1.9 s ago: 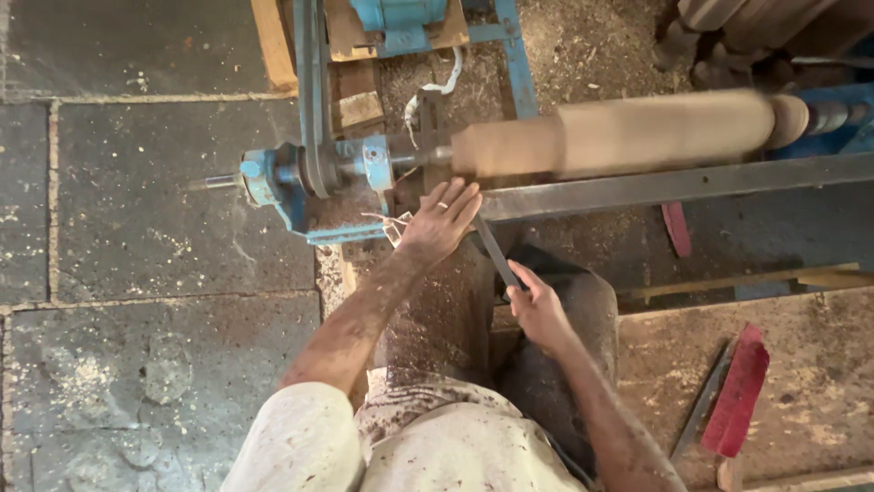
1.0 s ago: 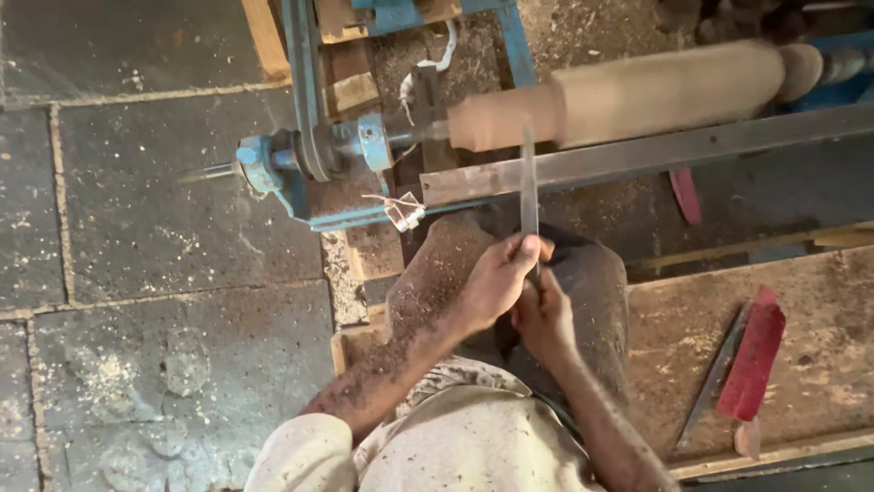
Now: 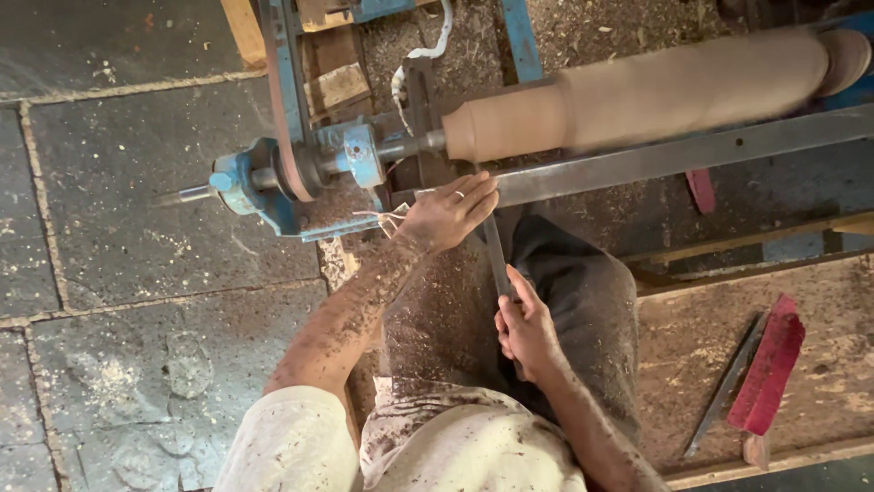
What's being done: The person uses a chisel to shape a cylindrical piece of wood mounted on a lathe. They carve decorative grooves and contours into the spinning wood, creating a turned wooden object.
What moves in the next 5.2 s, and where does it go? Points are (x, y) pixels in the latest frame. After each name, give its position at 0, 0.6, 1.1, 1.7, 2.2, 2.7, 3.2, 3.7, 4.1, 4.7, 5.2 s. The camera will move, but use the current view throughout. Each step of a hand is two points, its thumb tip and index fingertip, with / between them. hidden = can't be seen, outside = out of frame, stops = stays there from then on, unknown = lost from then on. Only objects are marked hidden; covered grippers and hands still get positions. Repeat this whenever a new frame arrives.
flat steel chisel: (497, 262) (493, 254) (499, 258) (502, 260) (502, 258) (501, 258) (501, 255) (509, 255) (513, 258) (509, 254) (517, 250)
left hand: (478, 215)/(492, 192) (479, 207)/(496, 182) (482, 202)/(495, 179) (481, 200)/(494, 178) (478, 200)/(491, 177) (481, 195)/(493, 174) (482, 197)/(500, 173) stops
right hand: (501, 300)/(507, 270) (491, 289)/(500, 261) (498, 288)/(505, 259) (502, 286)/(508, 257) (502, 284)/(507, 254) (500, 282)/(504, 252) (502, 282)/(508, 254) (511, 279)/(517, 250) (514, 282)/(518, 253) (513, 280)/(514, 250) (523, 277)/(523, 246)

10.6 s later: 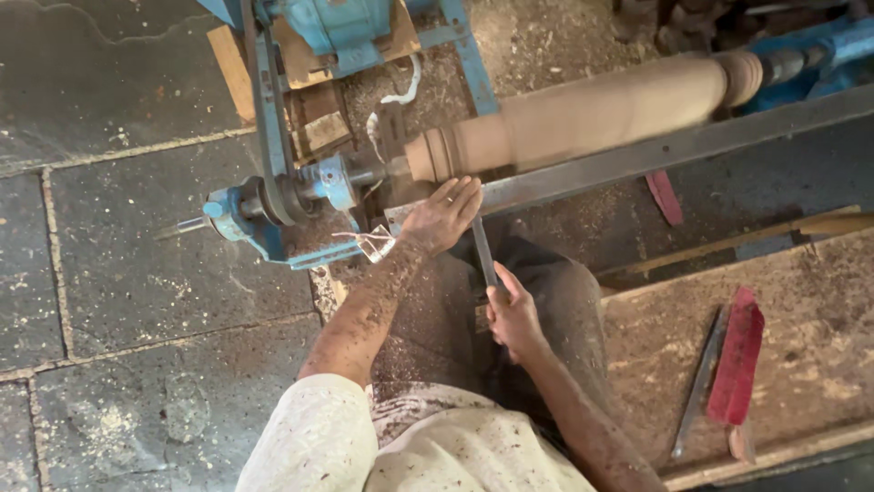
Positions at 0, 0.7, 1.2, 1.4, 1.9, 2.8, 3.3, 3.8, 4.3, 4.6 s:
flat steel chisel: (488, 267) (493, 263) (461, 276) (477, 250) (512, 261) (508, 259) (513, 257) (506, 258) (524, 257) (539, 253)
left hand: (466, 219)/(477, 191) (466, 217)/(479, 190) (414, 251)/(394, 219) (421, 258)/(415, 229) (495, 217)/(519, 198) (496, 210)/(517, 187) (496, 211)/(517, 188) (495, 211)/(517, 188) (496, 213)/(515, 191) (502, 212)/(516, 188)
right hand: (490, 291)/(493, 268) (496, 285)/(496, 260) (470, 308)/(473, 283) (488, 299)/(485, 278) (509, 293)/(514, 267) (503, 286)/(511, 263) (508, 286)/(515, 259) (501, 287)/(508, 263) (526, 286)/(528, 259) (547, 283)/(546, 256)

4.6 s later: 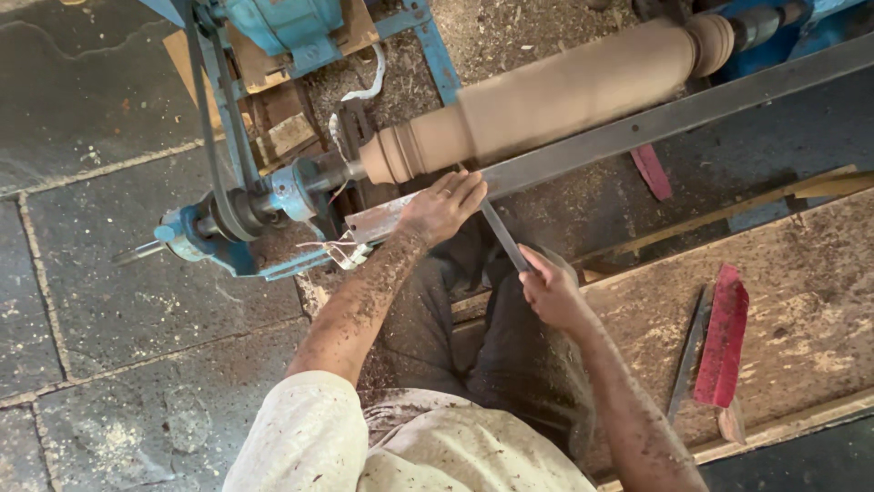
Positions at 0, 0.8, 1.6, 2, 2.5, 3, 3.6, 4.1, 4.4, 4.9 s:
flat steel chisel: (512, 249) (496, 254) (495, 253) (485, 258) (489, 255) (479, 258) (491, 254) (471, 257) (478, 256) (489, 253)
right hand: (522, 279)/(520, 250) (499, 283)/(498, 255) (495, 279)/(496, 253) (484, 285)/(487, 259) (489, 280)/(493, 253) (475, 285)/(483, 256) (489, 278)/(494, 250) (463, 284)/(475, 256) (472, 284)/(481, 257) (487, 281)/(494, 252)

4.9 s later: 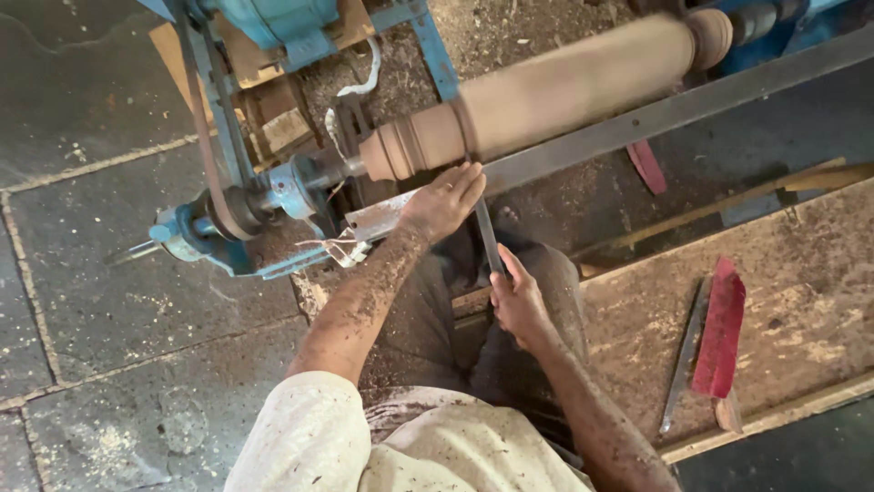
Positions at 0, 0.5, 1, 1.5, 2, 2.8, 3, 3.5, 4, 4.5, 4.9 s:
flat steel chisel: (492, 249) (516, 242) (491, 248) (521, 238) (495, 246) (509, 247) (498, 247) (491, 250) (489, 249) (512, 245) (506, 244)
right hand: (491, 277)/(496, 248) (526, 265)/(523, 240) (494, 272)/(493, 247) (536, 261)/(530, 236) (500, 271)/(497, 248) (513, 265)/(510, 241) (502, 267)/(501, 244) (492, 268)/(492, 245) (490, 268)/(491, 245) (521, 268)/(519, 241) (511, 263)/(508, 242)

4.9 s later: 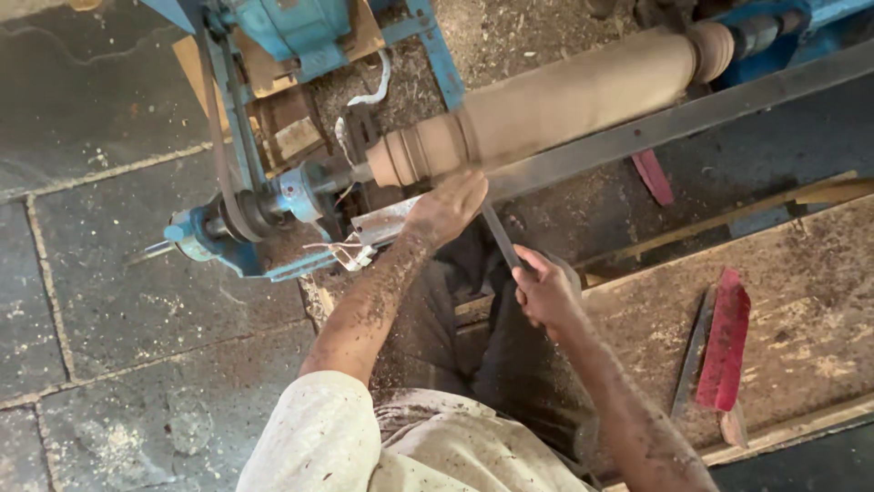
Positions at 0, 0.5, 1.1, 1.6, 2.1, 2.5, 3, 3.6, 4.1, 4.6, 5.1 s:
flat steel chisel: (508, 251) (493, 254) (487, 256) (482, 256) (480, 251) stops
right hand: (513, 270)/(510, 249) (496, 271)/(492, 251) (487, 274)/(487, 253) (482, 272)/(482, 252) (478, 268)/(482, 245) (479, 268)/(484, 246) (478, 276)/(484, 254) (476, 275)/(482, 253) (476, 271)/(479, 250) stops

